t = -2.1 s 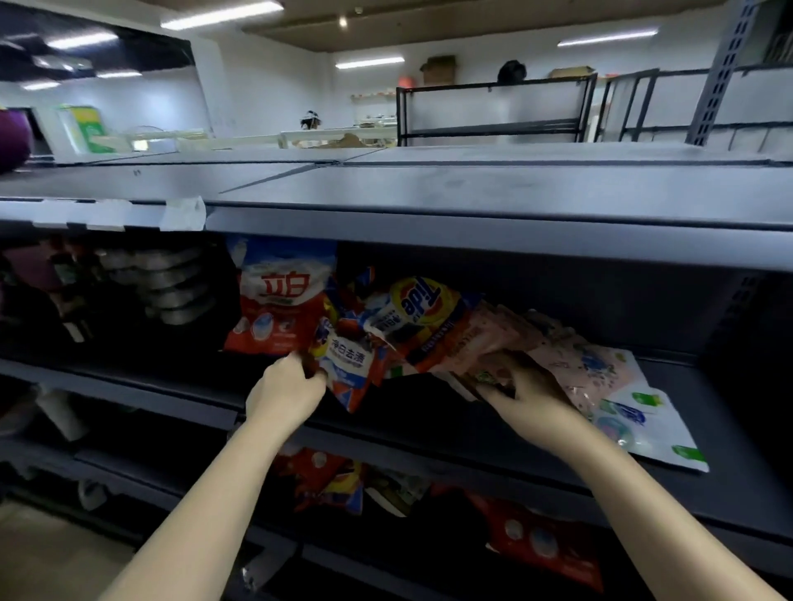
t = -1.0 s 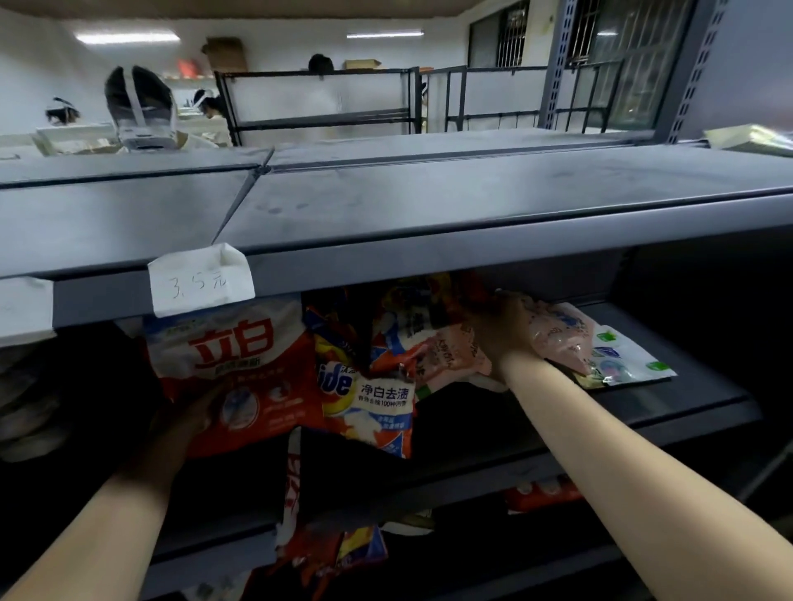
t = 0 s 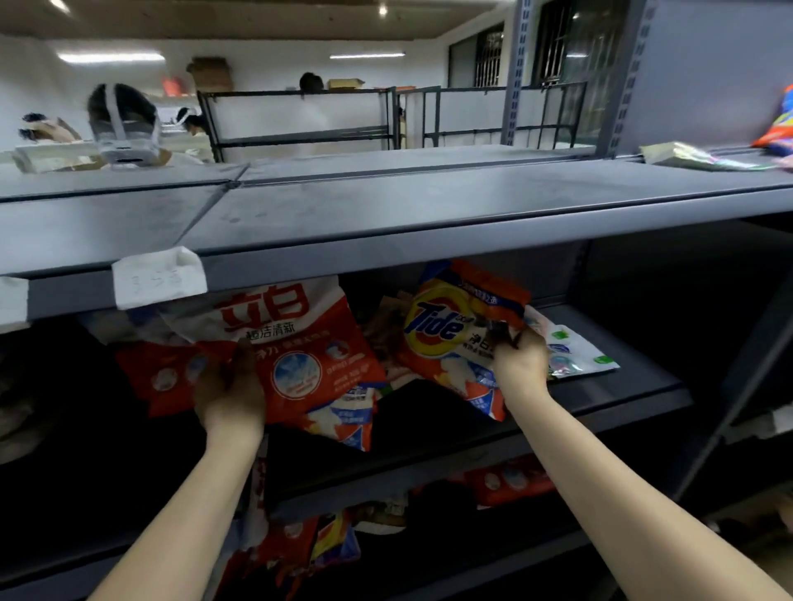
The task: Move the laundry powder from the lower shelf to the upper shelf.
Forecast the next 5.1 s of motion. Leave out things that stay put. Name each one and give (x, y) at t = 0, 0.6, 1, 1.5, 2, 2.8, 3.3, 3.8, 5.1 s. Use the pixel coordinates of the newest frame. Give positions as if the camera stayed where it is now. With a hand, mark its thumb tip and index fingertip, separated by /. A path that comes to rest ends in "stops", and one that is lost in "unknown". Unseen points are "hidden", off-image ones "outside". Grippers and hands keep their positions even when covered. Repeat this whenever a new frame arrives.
red, white and blue Liby laundry powder bag: (283, 344) (612, 336) outside outside outside outside outside outside outside
orange Tide laundry powder bag: (461, 337) (742, 347) outside outside outside outside outside outside outside
left hand: (238, 341)/(230, 346) (553, 339)/(523, 371) outside outside outside outside outside outside outside
right hand: (497, 330)/(493, 334) outside outside outside outside outside outside outside outside

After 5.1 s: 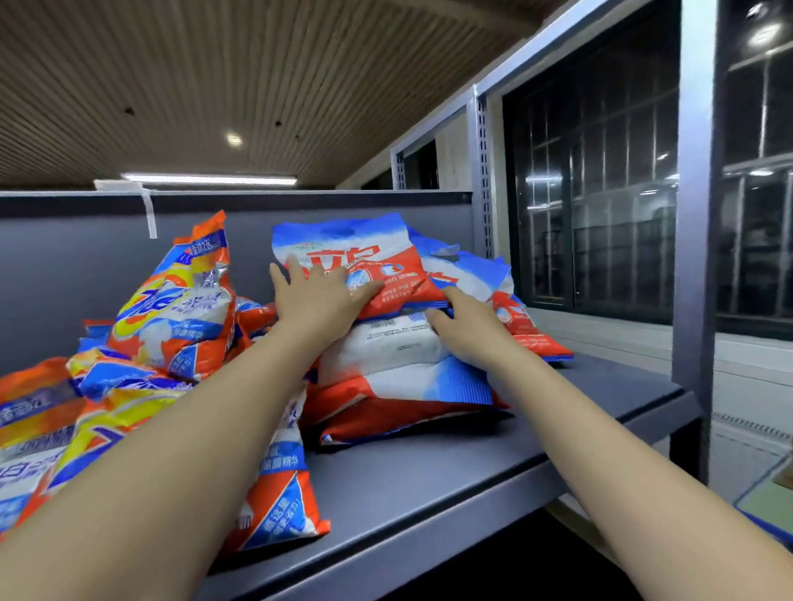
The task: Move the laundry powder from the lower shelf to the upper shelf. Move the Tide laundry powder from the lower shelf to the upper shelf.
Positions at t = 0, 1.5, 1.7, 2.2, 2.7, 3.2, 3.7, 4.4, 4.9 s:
red, white and blue Liby laundry powder bag: (353, 266) (257, 288) stops

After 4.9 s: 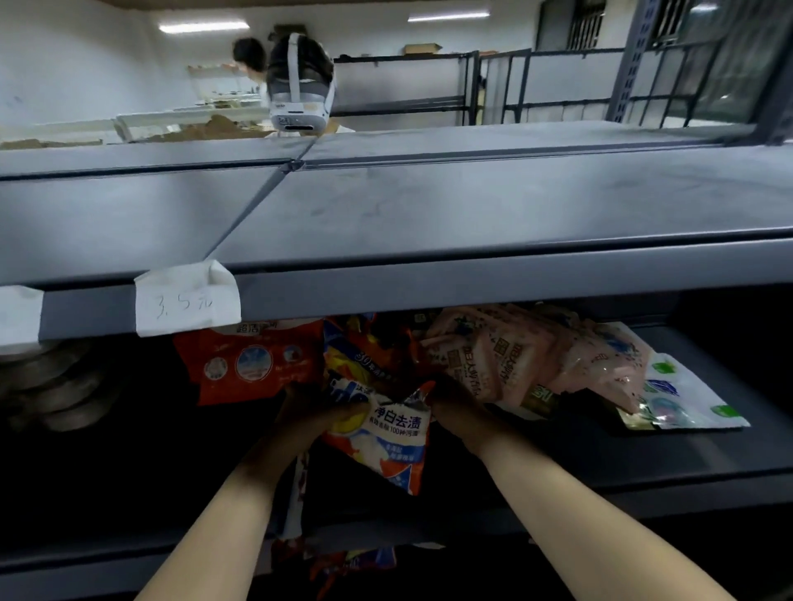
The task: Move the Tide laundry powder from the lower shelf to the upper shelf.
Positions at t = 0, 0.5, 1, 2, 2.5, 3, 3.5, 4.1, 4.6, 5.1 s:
orange Tide laundry powder bag: (378, 424) (376, 419) (436, 400) outside outside outside outside outside outside outside
orange Tide laundry powder bag: (382, 349) (397, 337) (600, 428) hidden hidden hidden outside outside outside outside
left hand: (368, 408)/(358, 377) (344, 391)/(340, 379) (378, 359)/(366, 349) outside outside outside outside outside outside outside
right hand: (408, 392)/(405, 386) (439, 373)/(430, 363) (687, 430)/(672, 430) unknown

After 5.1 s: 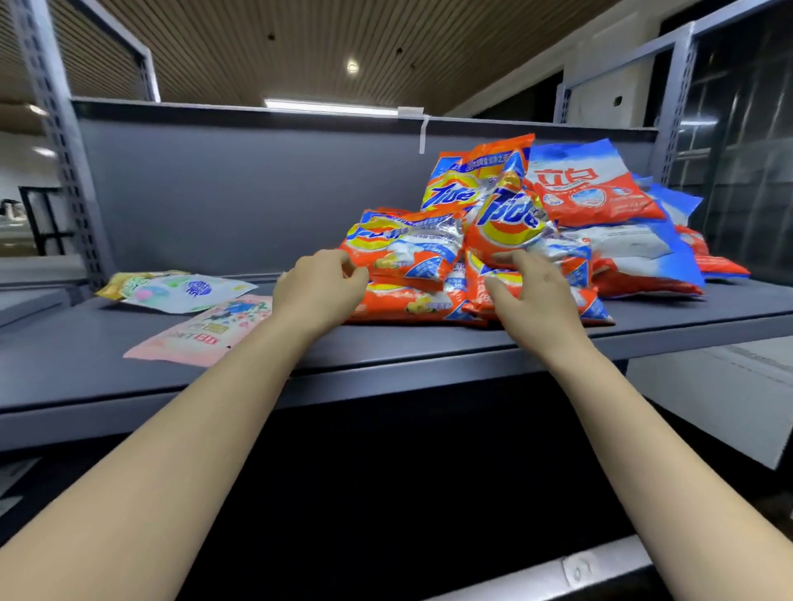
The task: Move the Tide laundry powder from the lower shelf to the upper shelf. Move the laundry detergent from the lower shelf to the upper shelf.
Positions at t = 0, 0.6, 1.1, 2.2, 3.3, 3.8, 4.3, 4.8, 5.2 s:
pink floral detergent pouch: hidden hidden hidden outside outside outside outside outside (115, 341)
left hand: (361, 262)/(355, 275) outside outside outside outside outside outside outside (124, 363)/(165, 335)
right hand: (490, 277)/(493, 259) (228, 484)/(208, 452) outside outside outside outside outside outside (83, 365)/(91, 365)

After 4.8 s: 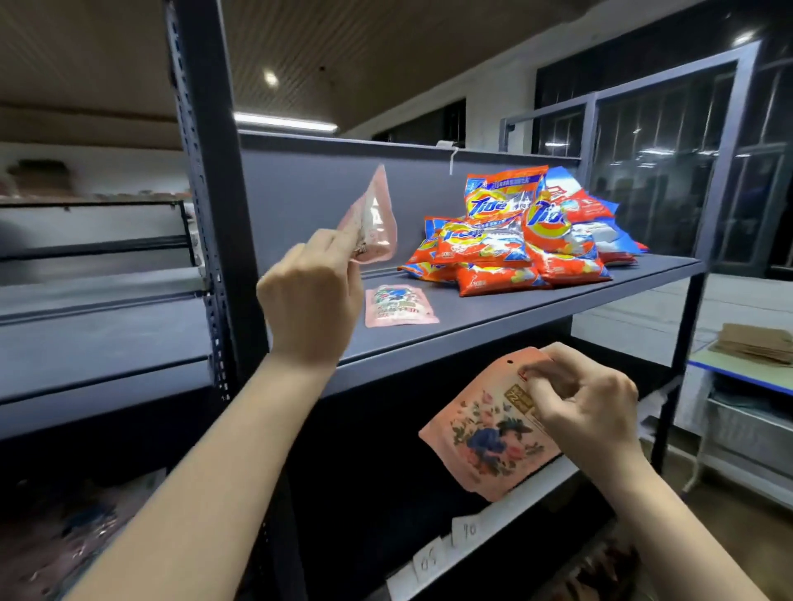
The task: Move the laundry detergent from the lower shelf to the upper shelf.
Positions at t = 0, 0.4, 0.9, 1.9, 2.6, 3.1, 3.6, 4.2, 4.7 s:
pink floral detergent pouch: (372, 223) (320, 325) (330, 324) (351, 319) stops
pink floral detergent pouch: (496, 427) (494, 344) (398, 306) (408, 304) stops
left hand: (335, 261)/(350, 237) (395, 325)/(375, 312) (379, 315)/(359, 309) (302, 418)/(300, 423) outside outside outside outside outside
right hand: (532, 370)/(521, 371) (533, 289)/(525, 291) (427, 290)/(437, 278) (362, 401)/(356, 403) outside/(60, 595) outside outside outside outside/(8, 492)

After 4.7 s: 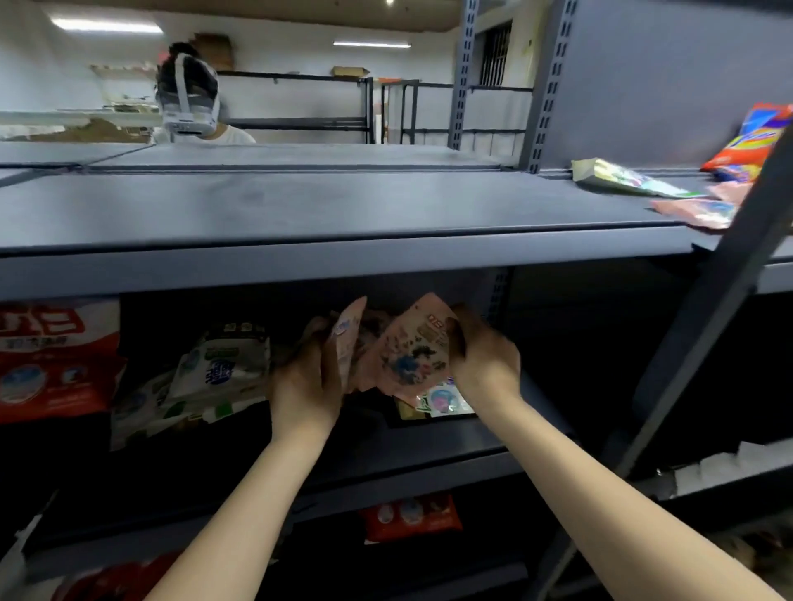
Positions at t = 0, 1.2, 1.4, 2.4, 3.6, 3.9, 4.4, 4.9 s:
pink floral detergent pouch: (346, 341) outside outside (711, 195) (698, 197) stops
pink floral detergent pouch: (409, 351) outside outside outside outside hidden hidden hidden
left hand: (335, 340)/(329, 361) outside outside outside/(764, 183) (571, 377)/(536, 357) (423, 403)/(398, 387) (351, 377)/(348, 348) (359, 380)/(343, 347)
right hand: (455, 320)/(449, 311) outside outside outside (703, 399)/(670, 384) (526, 416)/(517, 391) (437, 388)/(446, 379) (408, 373)/(424, 393)

